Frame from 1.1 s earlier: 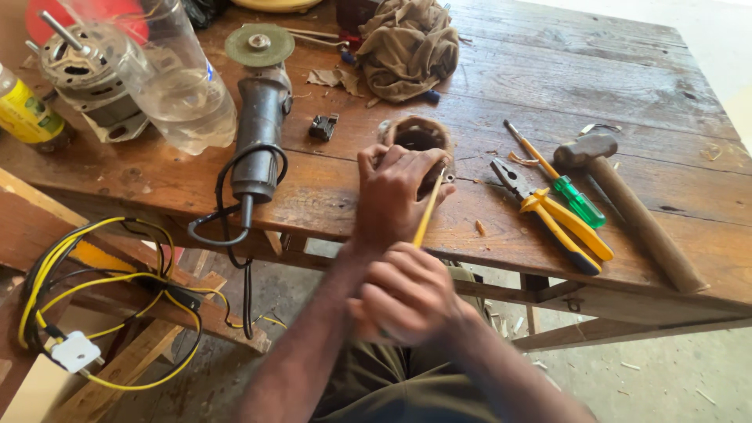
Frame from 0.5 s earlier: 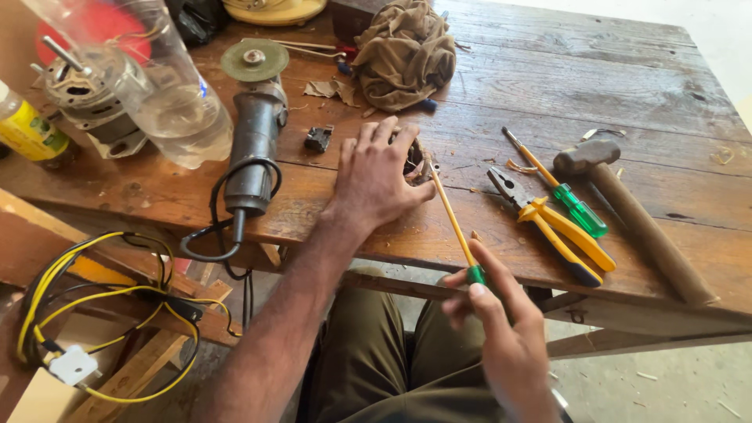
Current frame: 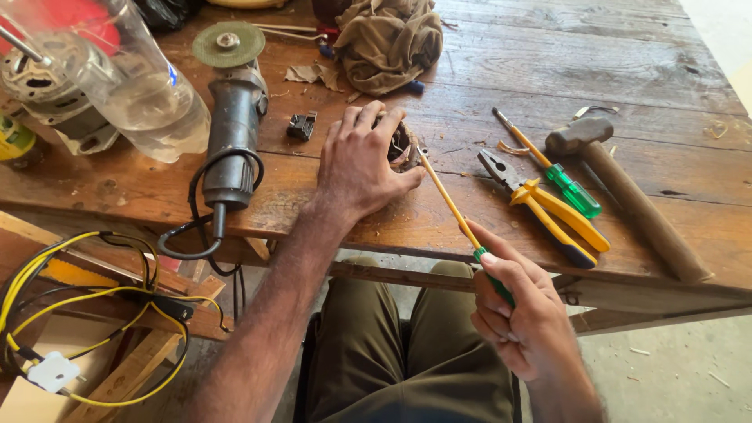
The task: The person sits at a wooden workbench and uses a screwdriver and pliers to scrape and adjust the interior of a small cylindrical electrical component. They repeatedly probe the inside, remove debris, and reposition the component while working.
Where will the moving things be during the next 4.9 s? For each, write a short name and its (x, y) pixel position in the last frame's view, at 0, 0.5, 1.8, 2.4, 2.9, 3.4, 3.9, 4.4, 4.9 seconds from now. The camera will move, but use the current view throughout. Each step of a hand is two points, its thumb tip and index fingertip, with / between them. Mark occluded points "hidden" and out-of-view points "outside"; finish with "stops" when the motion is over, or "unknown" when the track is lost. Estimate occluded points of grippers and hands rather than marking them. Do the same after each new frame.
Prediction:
long yellow-shaft screwdriver with green handle: (471, 237) (440, 222) (462, 267) (539, 190) (557, 177) (539, 168) (529, 167) (533, 171) (529, 194)
small cylindrical motor stator: (399, 148) (404, 155) (408, 152) (405, 159) (409, 174) stops
left hand: (422, 177)/(394, 111) (428, 183)/(398, 117) (446, 190)/(422, 125) (426, 193)/(438, 104) (430, 117)/(411, 132) (430, 115)/(411, 132) (431, 115)/(409, 128) (429, 116)/(409, 123) (425, 113)/(406, 120)
right hand: (491, 262)/(465, 224) (441, 240)/(436, 205) (475, 295)/(462, 260) (593, 179)/(576, 187) (725, 162)/(643, 184) (714, 166)/(613, 179) (702, 171)/(610, 177) (730, 169)/(620, 187) (716, 232)/(611, 220)

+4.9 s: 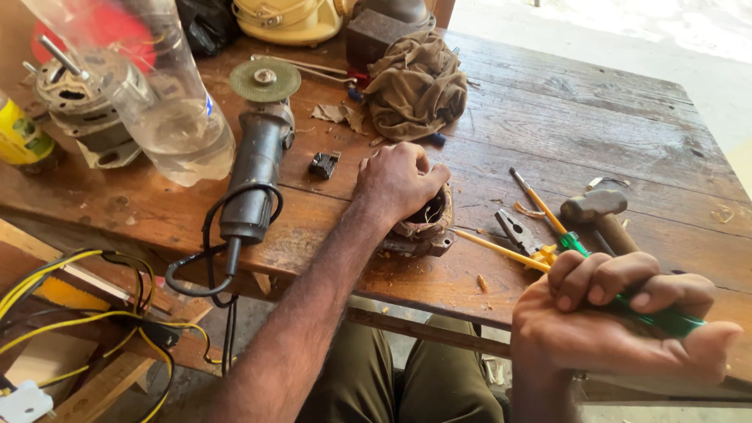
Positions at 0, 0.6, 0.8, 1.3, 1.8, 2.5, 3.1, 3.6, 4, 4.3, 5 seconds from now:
long yellow-shaft screwdriver with green handle: (548, 269) (548, 224) (534, 205) (532, 249) (515, 192) (496, 157) (541, 230) (511, 174) (499, 143) (527, 205) (514, 134)
right hand: (741, 340)/(632, 311) (744, 225)/(639, 239) (727, 159)/(629, 202) (734, 302)/(630, 286) (684, 164)/(603, 189) (630, 53)/(570, 126) (723, 265)/(624, 259) (676, 87)/(599, 146) (575, 41)/(568, 98) (693, 173)/(608, 206) (602, 24)/(566, 65)

